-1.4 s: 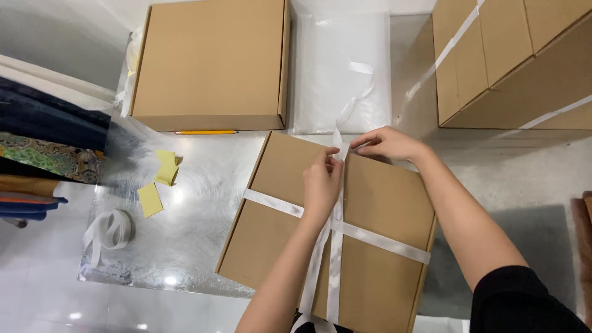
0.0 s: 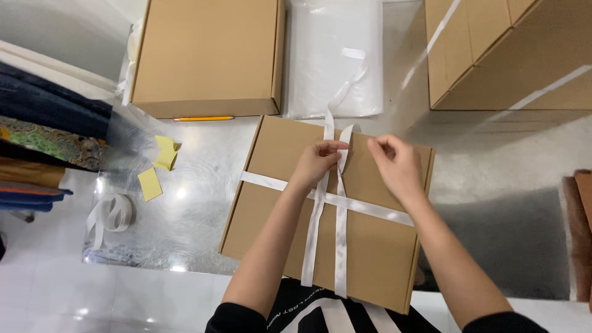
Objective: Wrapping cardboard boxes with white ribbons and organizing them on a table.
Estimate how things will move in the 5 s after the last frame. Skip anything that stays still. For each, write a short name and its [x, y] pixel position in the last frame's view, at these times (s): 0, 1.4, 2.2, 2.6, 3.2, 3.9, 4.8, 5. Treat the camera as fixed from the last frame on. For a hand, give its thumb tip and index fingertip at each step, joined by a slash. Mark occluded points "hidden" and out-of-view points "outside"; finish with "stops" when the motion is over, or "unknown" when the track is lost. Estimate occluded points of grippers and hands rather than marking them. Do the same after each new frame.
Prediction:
loose strip of white ribbon: [323, 183] [313, 202] [307, 219] [309, 225] [313, 226] [287, 286] outside outside
left hand: [342, 157]/[346, 146] [328, 172]/[336, 169] [304, 255]/[302, 238] [308, 264]/[297, 235] [311, 265]/[301, 249] outside outside outside
right hand: [367, 142]/[369, 147] [312, 287]/[302, 281] [328, 311]/[329, 300] [317, 318]/[321, 318] outside outside outside outside/[276, 330]

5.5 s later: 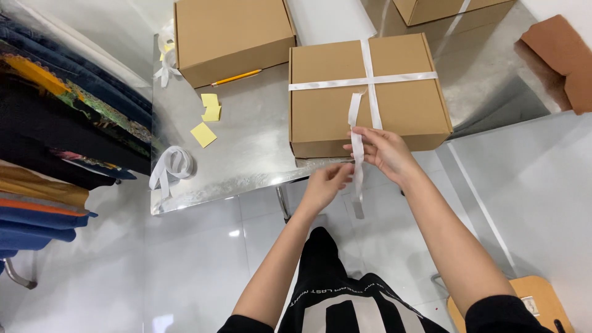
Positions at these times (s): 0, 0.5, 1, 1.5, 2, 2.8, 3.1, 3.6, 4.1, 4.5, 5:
loose strip of white ribbon: [357, 153] [362, 128] [355, 115] [365, 117] [356, 113] [355, 97] [358, 78] [361, 72] [358, 58] [359, 63] [360, 68]
left hand: [353, 164]/[354, 167] [351, 110]/[350, 105] [350, 96]/[349, 91] [351, 104]/[351, 98] [349, 86]/[347, 80] [369, 33]/[363, 31] [369, 46]/[362, 46] [358, 2]/[353, 6] [366, 51]/[360, 56] [378, 91]/[365, 90] [379, 87]/[374, 95]
right hand: [363, 129]/[352, 130] [368, 117]/[357, 118] [359, 97]/[350, 100] [371, 96]/[358, 99] [362, 104]/[353, 108] [359, 70]/[366, 63] [371, 10]/[369, 11] [359, 36]/[359, 35] [352, 32]/[353, 35] [354, 32]/[357, 37] [355, 29]/[362, 37]

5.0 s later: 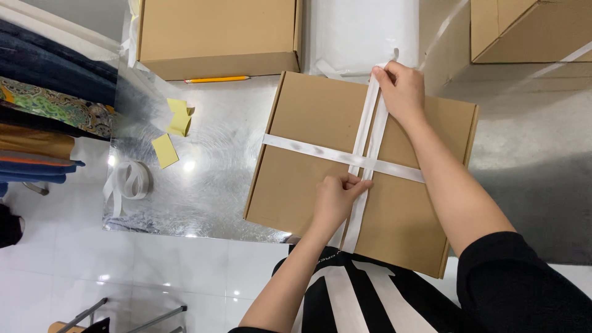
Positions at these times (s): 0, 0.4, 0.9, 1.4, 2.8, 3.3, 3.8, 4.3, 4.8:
loose strip of white ribbon: [361, 139] [360, 144] [373, 156] [378, 173] [367, 174] [364, 172] [362, 171] [361, 177] [367, 172]
left hand: [370, 185]/[361, 189] [365, 189]/[361, 197] [358, 181]/[353, 189] [338, 165]/[364, 156] [342, 168]/[360, 166] [332, 171]/[331, 173] [359, 111]/[364, 124] [371, 148]/[369, 156] [371, 169]/[381, 161]
right hand: [378, 68]/[384, 83] [375, 69]/[390, 86] [454, 73]/[444, 77] [525, 234]/[515, 232] [401, 227]/[403, 219] [401, 230]/[402, 227] [420, 169]/[408, 170] [390, 155]/[384, 157] [367, 171]/[367, 154]

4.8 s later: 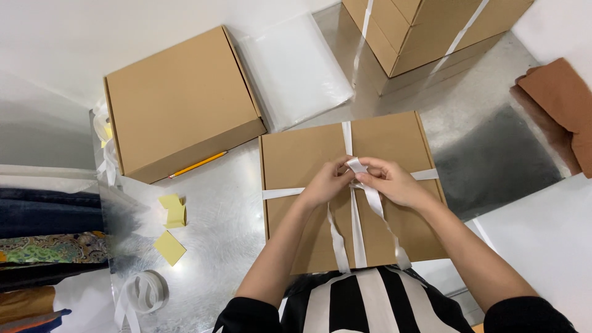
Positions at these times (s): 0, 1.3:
left hand: [360, 174]/[364, 165] [355, 183]/[345, 171]
right hand: [358, 176]/[351, 164] [363, 190]/[357, 174]

